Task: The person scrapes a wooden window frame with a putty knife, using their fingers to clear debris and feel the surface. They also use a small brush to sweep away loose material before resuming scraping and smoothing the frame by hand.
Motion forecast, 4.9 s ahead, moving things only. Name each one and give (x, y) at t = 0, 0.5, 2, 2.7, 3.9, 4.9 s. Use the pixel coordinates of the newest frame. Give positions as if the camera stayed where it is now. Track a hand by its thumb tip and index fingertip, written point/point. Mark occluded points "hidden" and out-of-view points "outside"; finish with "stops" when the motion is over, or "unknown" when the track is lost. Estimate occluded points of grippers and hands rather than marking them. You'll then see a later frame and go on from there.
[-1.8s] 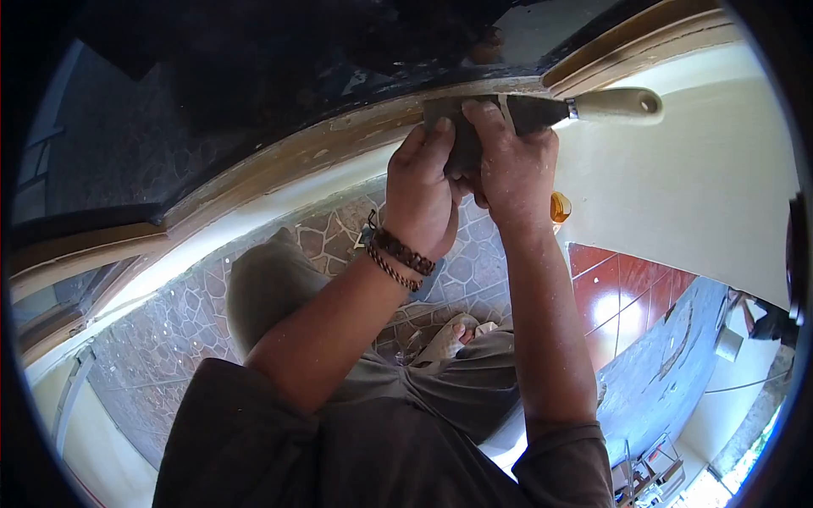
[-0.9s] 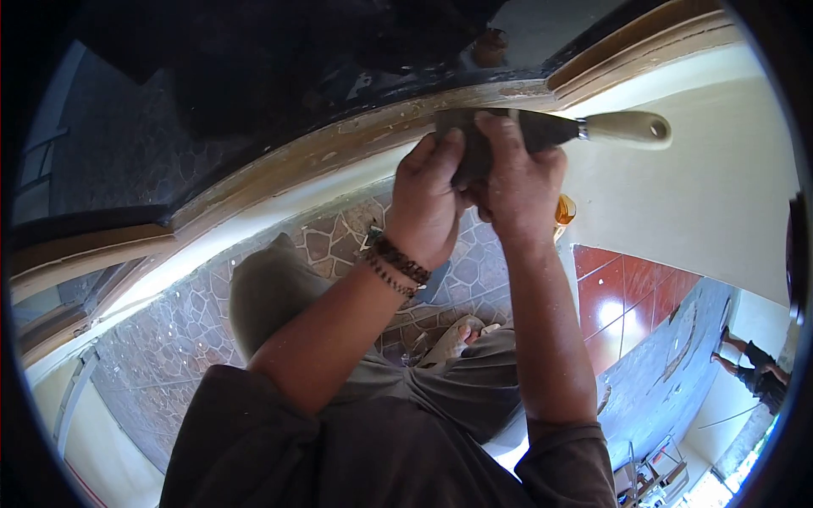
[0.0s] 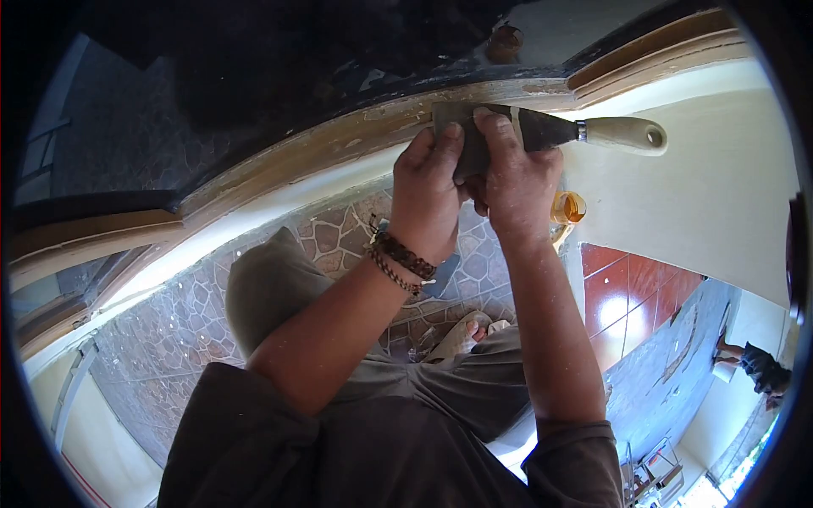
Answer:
putty knife with cream handle: (549, 131) (557, 118) (511, 126) (518, 120) (534, 141) (607, 163)
left hand: (457, 129)/(472, 126) (456, 124)/(478, 126) (399, 134)/(423, 137) (417, 139)/(443, 135) (417, 141)/(441, 152) (442, 168)/(411, 142)
right hand: (490, 115)/(487, 117) (496, 104)/(489, 113) (437, 118)/(434, 123) (451, 119)/(447, 124) (466, 130)/(454, 138) (553, 142)/(548, 130)

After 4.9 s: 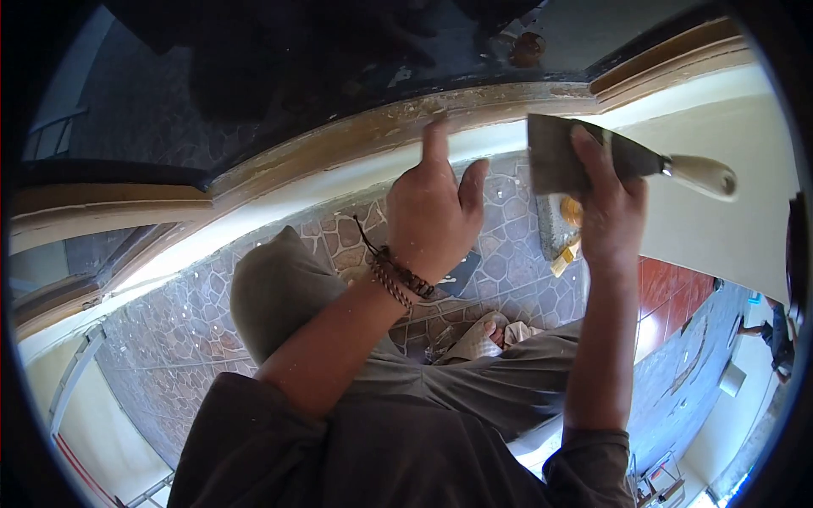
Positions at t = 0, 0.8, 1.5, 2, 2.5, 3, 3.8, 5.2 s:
putty knife with cream handle: (630, 159) (642, 162) (659, 132) (643, 128) (642, 128) (628, 148) stops
left hand: (478, 160)/(448, 134) (485, 181)/(512, 141) (528, 195)/(533, 181) (530, 201)/(530, 178) (523, 200)/(531, 171) (523, 196)/(529, 163) (522, 199)/(531, 165) (538, 187)/(538, 167)
right hand: (582, 138)/(576, 128) (601, 154)/(593, 134) (601, 127)/(609, 112) (583, 123)/(592, 112) (582, 123)/(590, 112) (572, 136)/(575, 125) (578, 131)/(582, 120) (579, 135)/(583, 125)

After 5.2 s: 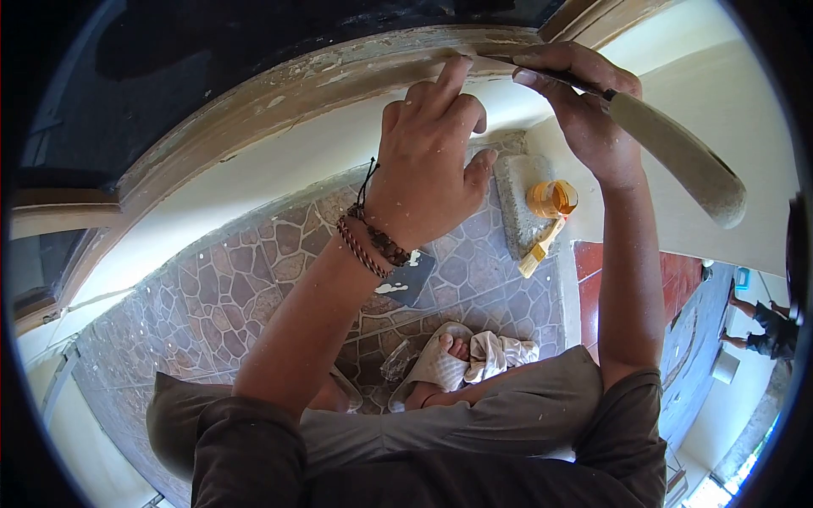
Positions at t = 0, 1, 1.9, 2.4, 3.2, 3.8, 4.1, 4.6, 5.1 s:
putty knife with cream handle: (597, 93) (594, 104) (584, 99) (594, 80) (593, 61) (604, 80) (586, 63) (591, 64) (590, 78)
left hand: (480, 158)/(473, 128) (477, 157)/(470, 127) (476, 155)/(469, 128) (488, 166)/(485, 138) (504, 183)/(511, 119) (509, 181)/(502, 121) (500, 179)/(499, 117) (523, 205)/(514, 142) (499, 179)/(498, 117)
right hand: (524, 77)/(527, 62) (522, 78)/(525, 61) (513, 76)/(517, 62) (518, 68)/(522, 55) (514, 62)/(522, 50) (519, 70)/(529, 55) (499, 63)/(509, 50) (510, 71)/(517, 59) (506, 70)/(513, 54)

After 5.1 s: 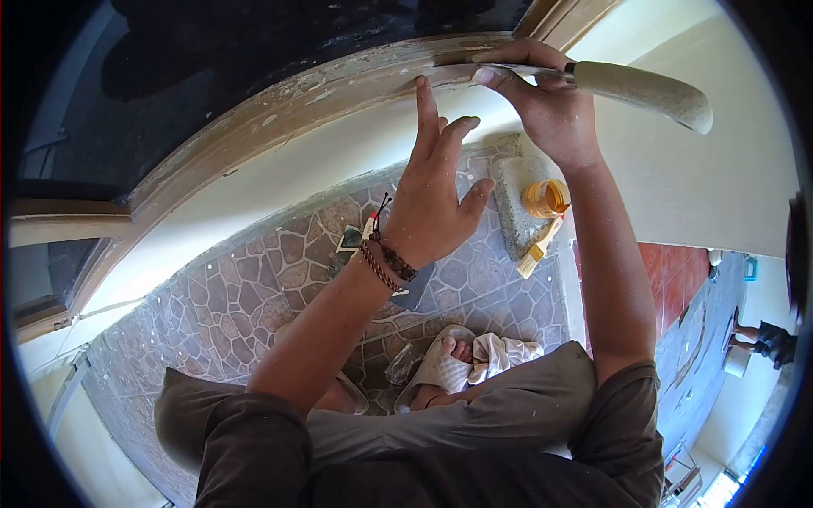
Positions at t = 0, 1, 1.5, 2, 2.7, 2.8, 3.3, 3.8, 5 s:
putty knife with cream handle: (559, 74) (500, 59) (656, 74) (467, 190) (337, 127) (345, 139) (367, 144) (370, 157) (384, 137)
left hand: (482, 180)/(474, 121) (494, 196)/(487, 137) (461, 185)/(473, 138) (438, 147)/(448, 150) (310, 173)/(321, 155) (314, 182)/(322, 162) (344, 185)/(341, 176) (355, 203)/(345, 198) (349, 155)/(358, 176)
right hand: (476, 76)/(483, 59) (465, 81)/(465, 66) (600, 48)/(594, 36) (457, 153)/(456, 107) (474, 156)/(523, 131) (461, 144)/(439, 132) (424, 91)/(408, 90) (430, 104)/(410, 106) (448, 83)/(437, 90)

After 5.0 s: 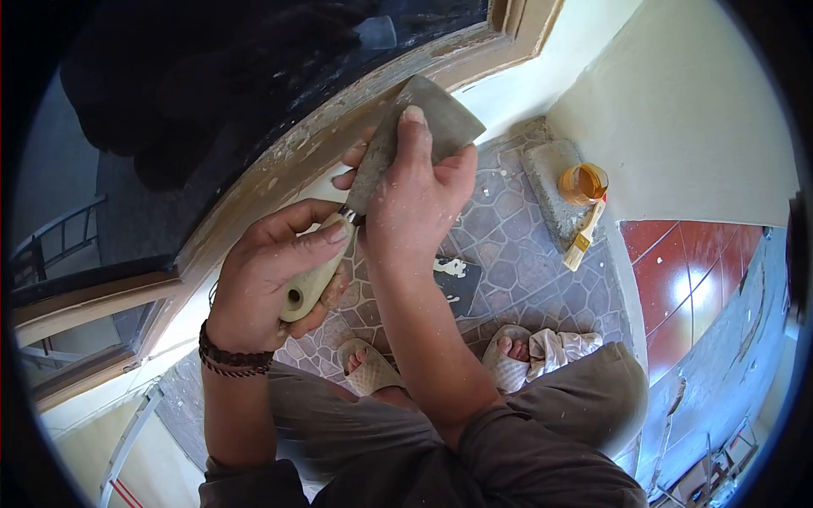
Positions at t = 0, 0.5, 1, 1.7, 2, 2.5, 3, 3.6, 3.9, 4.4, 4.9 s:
putty knife with cream handle: (366, 188) (354, 198) (586, 109) (565, 110) (569, 95) (581, 86) (619, 124) (499, 95) (416, 103) (374, 120) (343, 124)
left hand: (332, 220)/(353, 231) (327, 249)/(344, 234) (375, 241)/(366, 174) (389, 206)/(377, 126) (392, 204)/(389, 128) (412, 190)/(420, 118) (474, 154)/(504, 96) (296, 265)/(295, 216) (309, 264)/(284, 223) (292, 277)/(260, 237) (278, 268)/(246, 236)
right hand: (418, 111)/(414, 117) (440, 178)/(430, 112) (570, 83)/(571, 79) (545, 89)/(545, 92) (534, 79)/(536, 78) (544, 70)/(548, 64) (591, 104)/(596, 94) (446, 79)/(464, 73) (355, 98)/(387, 83) (324, 108)/(344, 97) (298, 125)/(317, 110)

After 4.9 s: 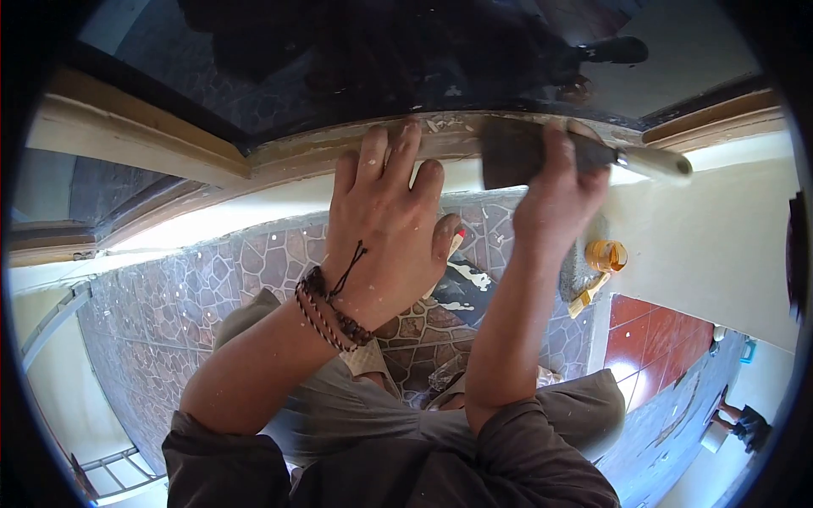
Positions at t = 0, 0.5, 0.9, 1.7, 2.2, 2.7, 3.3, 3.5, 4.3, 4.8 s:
putty knife with cream handle: (587, 154) (564, 146) (552, 148) (553, 165) (586, 141) (584, 140) (605, 136) (599, 141) (593, 154) (574, 139)
left hand: (438, 220)/(429, 171) (400, 204)/(407, 176) (352, 219)/(350, 181) (346, 234)/(338, 198) (392, 231)/(381, 193) (429, 216)/(424, 190) (423, 210)/(424, 188) (425, 207)/(428, 182) stops
right hand: (554, 125)/(563, 123) (538, 123)/(548, 119) (508, 116)/(516, 113) (513, 135)/(518, 135) (540, 119)/(552, 114) (529, 112)/(541, 111) (554, 112)/(562, 109) (560, 114)/(565, 112) (557, 133)/(568, 128) (535, 119)/(550, 114)

